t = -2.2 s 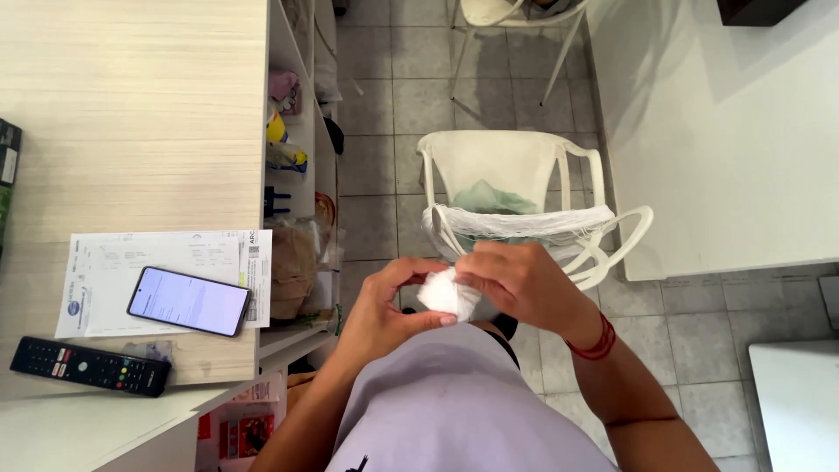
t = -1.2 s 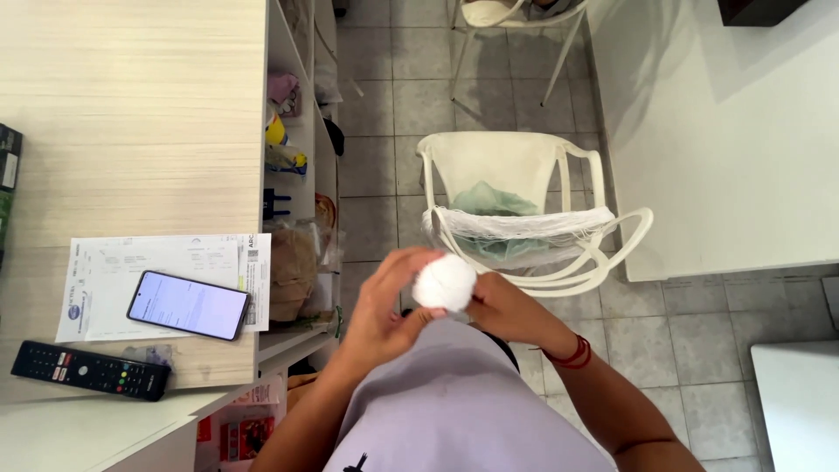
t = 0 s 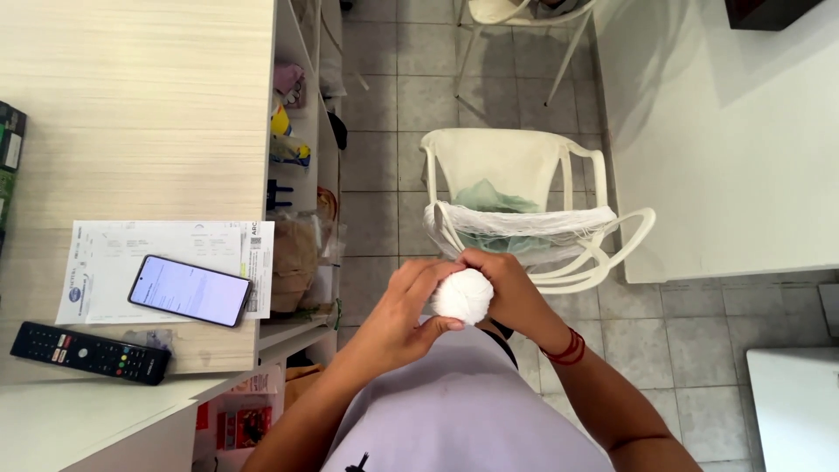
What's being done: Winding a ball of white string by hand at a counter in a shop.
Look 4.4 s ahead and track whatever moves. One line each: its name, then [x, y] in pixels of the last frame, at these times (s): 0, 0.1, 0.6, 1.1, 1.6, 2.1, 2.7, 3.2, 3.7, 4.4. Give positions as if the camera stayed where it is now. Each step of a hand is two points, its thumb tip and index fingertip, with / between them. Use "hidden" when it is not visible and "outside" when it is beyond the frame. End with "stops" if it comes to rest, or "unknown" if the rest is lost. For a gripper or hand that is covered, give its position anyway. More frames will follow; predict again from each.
ball of white string: [463, 296] [457, 292] [436, 290] [454, 294] [414, 259] [437, 297] [450, 283] [432, 279] [433, 292] [443, 273]
left hand: [465, 323]/[461, 268] [461, 320]/[451, 266] [442, 315]/[428, 267] [456, 318]/[449, 268] [419, 279]/[401, 245] [433, 318]/[428, 274] [446, 302]/[440, 259] [447, 313]/[421, 252] [443, 326]/[430, 268] [450, 303]/[428, 249]
right hand: [445, 292]/[460, 286] [445, 287]/[453, 290] [446, 258]/[451, 264] [430, 289]/[455, 289] [440, 312]/[442, 319] [441, 243]/[452, 265] [453, 254]/[439, 259] [434, 289]/[428, 298] [442, 291]/[444, 294] [448, 288]/[457, 298]

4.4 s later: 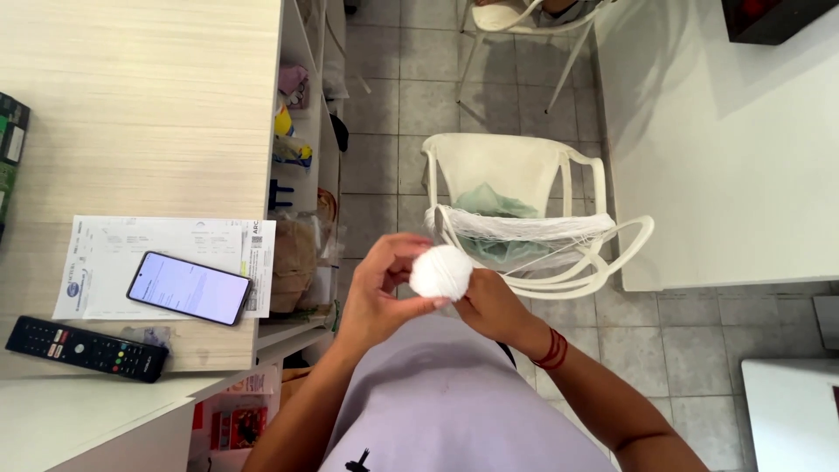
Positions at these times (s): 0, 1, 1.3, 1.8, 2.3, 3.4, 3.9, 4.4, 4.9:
ball of white string: [442, 273] [638, 237] [678, 203] [687, 179] [762, 164] [554, 227] [398, 197] [366, 154] [459, 126]
left hand: [449, 303]/[428, 249] [635, 262]/[628, 213] [679, 223]/[666, 183] [695, 190]/[678, 165] [770, 180]/[747, 149] [547, 247]/[555, 211] [404, 215]/[393, 188] [370, 177]/[348, 140] [462, 153]/[438, 103]
right hand: [446, 289]/[455, 299] [596, 249]/[596, 243] [671, 244]/[673, 247] [696, 162]/[706, 162] [698, 236]/[693, 251] [596, 230]/[587, 237] [440, 230]/[437, 237] [398, 214]/[405, 220] [464, 164]/[479, 172]

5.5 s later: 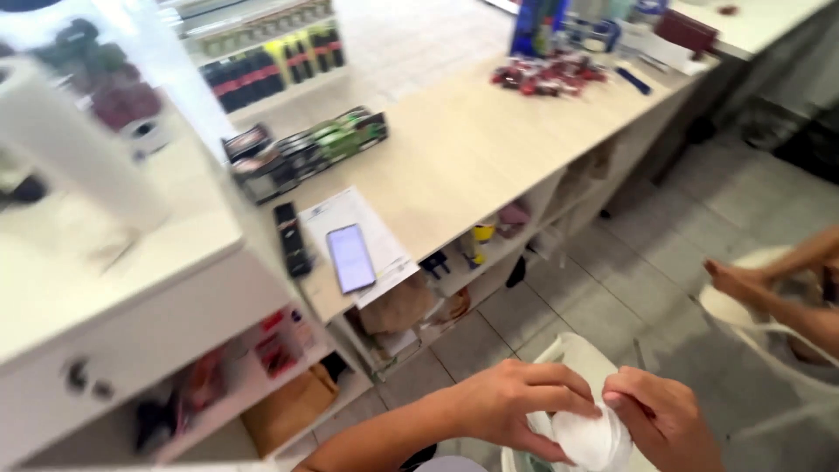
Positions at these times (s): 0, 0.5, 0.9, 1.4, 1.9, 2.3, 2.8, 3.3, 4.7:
ball of white string: [589, 434] outside outside outside outside outside outside [417, 430] [378, 290]
left hand: [575, 455]/[594, 415] outside/[599, 466] outside outside outside outside outside [415, 455]/[398, 411] [370, 312]/[369, 284]
right hand: [613, 397]/[610, 405] outside outside outside outside outside outside outside [410, 361]/[408, 357]

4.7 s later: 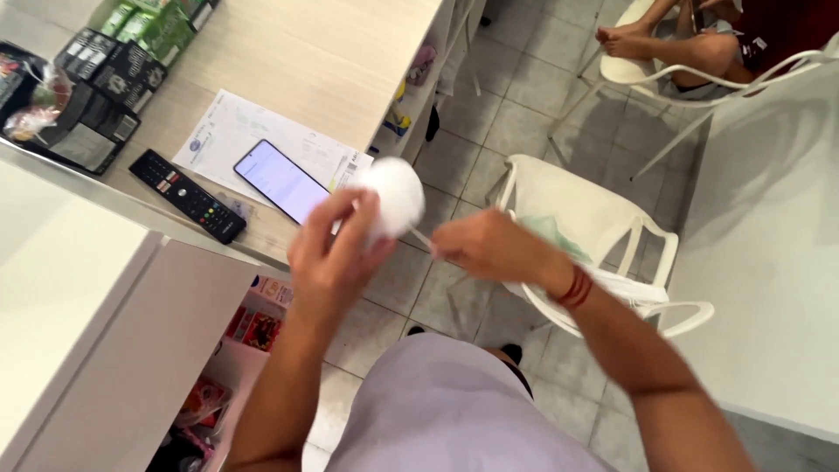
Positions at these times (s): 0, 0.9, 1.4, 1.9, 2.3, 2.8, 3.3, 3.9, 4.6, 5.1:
ball of white string: [388, 198] [653, 232] [823, 250] outside outside outside [808, 379] [831, 376] outside [749, 303]
left hand: [392, 228]/[373, 195] [641, 257]/[643, 215] [797, 272]/[817, 235] outside outside outside [793, 396]/[807, 359] [816, 387]/outside [836, 383]/outside [750, 332]/[744, 277]
right hand: [438, 254]/[433, 252] [689, 275]/[681, 282] [808, 311]/[800, 323] outside outside outside [828, 394]/[825, 399] [809, 336]/[793, 350] [744, 399]/[735, 366] [749, 372]/[763, 388]

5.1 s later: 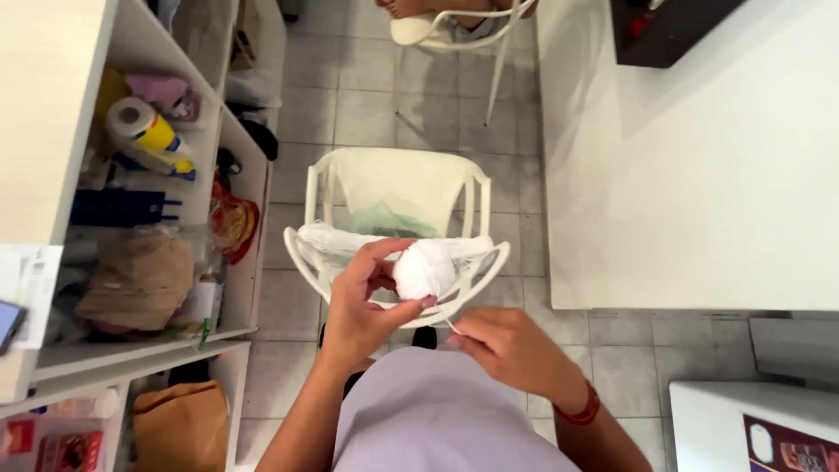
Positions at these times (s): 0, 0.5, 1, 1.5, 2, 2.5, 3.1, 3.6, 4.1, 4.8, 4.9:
ball of white string: [423, 271] [321, 316] [187, 330] [104, 265] [57, 222] [140, 177] [209, 148] [198, 150] [231, 223] [412, 211] [426, 226]
left hand: [432, 300]/[412, 247] [321, 348]/[314, 282] [191, 361]/[182, 299] [122, 286]/[82, 247] [70, 251]/[29, 201] [150, 199]/[126, 161] [198, 159]/[193, 83] [180, 165]/[201, 126] [210, 247]/[241, 189] [406, 237]/[393, 186] [419, 254]/[410, 202]
right hand: [451, 336]/[469, 346] [335, 300]/[345, 306] [173, 285]/[195, 293] [98, 307]/[128, 308] [121, 244]/[145, 256] [135, 188]/[160, 188] [190, 116]/[215, 122] [240, 140]/[252, 155] [414, 262]/[402, 230] [430, 262]/[431, 274] [450, 247]/[450, 257]

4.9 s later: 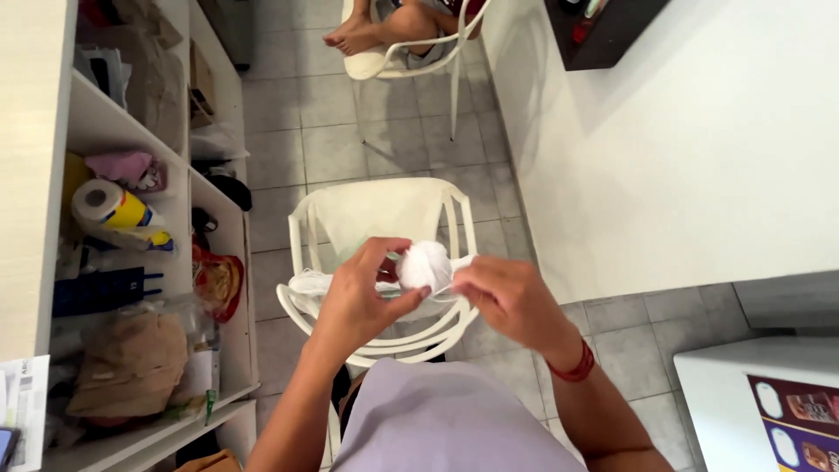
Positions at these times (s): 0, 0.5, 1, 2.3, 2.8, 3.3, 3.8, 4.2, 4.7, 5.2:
ball of white string: [425, 267] [470, 272] [516, 278] [515, 311] [380, 374] [259, 389] [174, 467] outside [137, 462] [86, 416]
left hand: [423, 296]/[405, 246] [463, 308]/[434, 230] [508, 307]/[505, 242] [512, 343]/[503, 279] [371, 400]/[377, 347] [263, 409]/[247, 370] outside/[143, 436] outside outside/[115, 446] [107, 432]/[45, 420]
right hand: [454, 287]/[454, 295] [470, 297]/[491, 301] [496, 227]/[501, 236] [526, 311]/[476, 308] [425, 367]/[422, 370] outside [236, 458]/[251, 459] [195, 415]/[200, 424] [179, 439]/[185, 443] outside

